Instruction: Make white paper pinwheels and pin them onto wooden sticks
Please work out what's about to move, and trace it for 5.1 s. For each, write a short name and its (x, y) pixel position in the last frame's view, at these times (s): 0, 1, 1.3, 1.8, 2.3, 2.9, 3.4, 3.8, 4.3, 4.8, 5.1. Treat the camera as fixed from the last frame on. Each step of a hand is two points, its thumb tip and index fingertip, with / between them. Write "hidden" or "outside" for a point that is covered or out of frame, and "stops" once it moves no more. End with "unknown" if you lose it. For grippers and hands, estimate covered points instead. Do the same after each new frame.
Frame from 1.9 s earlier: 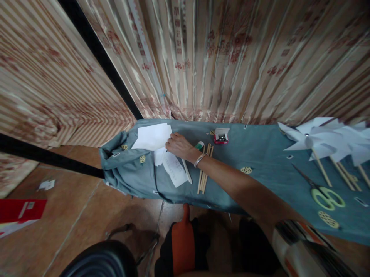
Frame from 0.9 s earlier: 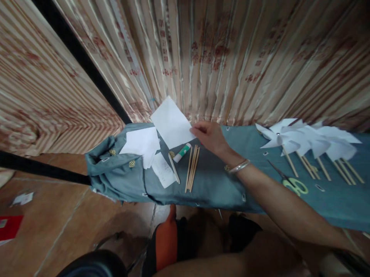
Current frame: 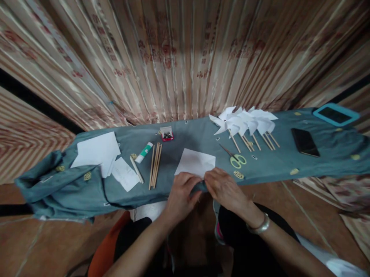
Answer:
white square paper sheet: (195, 165) (187, 165) (186, 166) (186, 165) (187, 165) (186, 165) (186, 165) (186, 165) (185, 165) (188, 164) (189, 164)
left hand: (200, 189)/(202, 182) (195, 191)/(199, 176) (196, 194)/(195, 176) (195, 195)/(194, 176) (194, 194)/(194, 176) (194, 194)/(194, 176) (195, 194)/(195, 176) (199, 192)/(199, 173) (187, 200)/(191, 180) stops
right hand: (207, 181)/(206, 187) (194, 158)/(194, 158) (192, 158)/(192, 158) (191, 157)/(192, 157) (193, 156)/(193, 152) (195, 155)/(193, 157) (194, 155)/(192, 158) (194, 155)/(192, 157) (194, 155)/(192, 155) (200, 161)/(205, 148) (213, 156)/(213, 148)

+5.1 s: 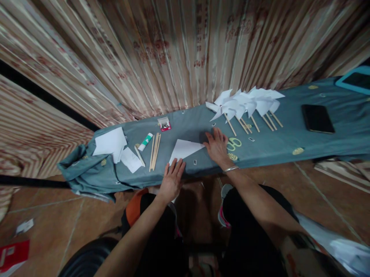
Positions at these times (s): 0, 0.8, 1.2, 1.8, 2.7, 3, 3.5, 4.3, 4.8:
white square paper sheet: (184, 150) (182, 149) (197, 129) (190, 141) (182, 157) stops
left hand: (182, 180)/(185, 164) (182, 180)/(185, 163) (187, 168)/(184, 151) (187, 154)/(191, 154) (174, 166)/(175, 162) (174, 167)/(175, 155) (186, 176)/(188, 160) stops
right hand: (207, 141)/(207, 134) (199, 143)/(195, 144) (210, 137)/(206, 137) (207, 151)/(197, 148) (196, 157)/(196, 160) (193, 155)/(195, 157) (193, 153)/(194, 155) (193, 153)/(194, 154) (187, 157)/(190, 146)

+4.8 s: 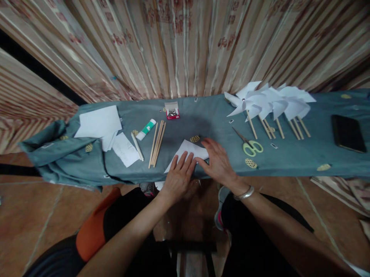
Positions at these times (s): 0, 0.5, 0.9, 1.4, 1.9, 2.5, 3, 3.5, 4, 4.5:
white square paper sheet: (188, 152) (190, 154) (189, 154) (189, 155) (198, 149) (199, 151) (203, 149) (200, 149) (206, 120) (206, 129)
left hand: (194, 179)/(196, 160) (193, 177)/(196, 159) (186, 178)/(193, 160) (166, 182)/(174, 165) (190, 183)/(197, 164) (176, 179)/(183, 163) (180, 179)/(186, 162) (185, 174)/(182, 156) (173, 148)/(174, 146) (186, 137)/(191, 138)
right hand: (197, 156)/(201, 143) (221, 153)/(220, 140) (209, 166)/(199, 160) (210, 167)/(200, 160) (218, 161)/(211, 157) (221, 162)/(213, 156) (234, 152)/(227, 146) (215, 148)/(212, 147) (226, 132)/(224, 131) (227, 140)/(225, 137)

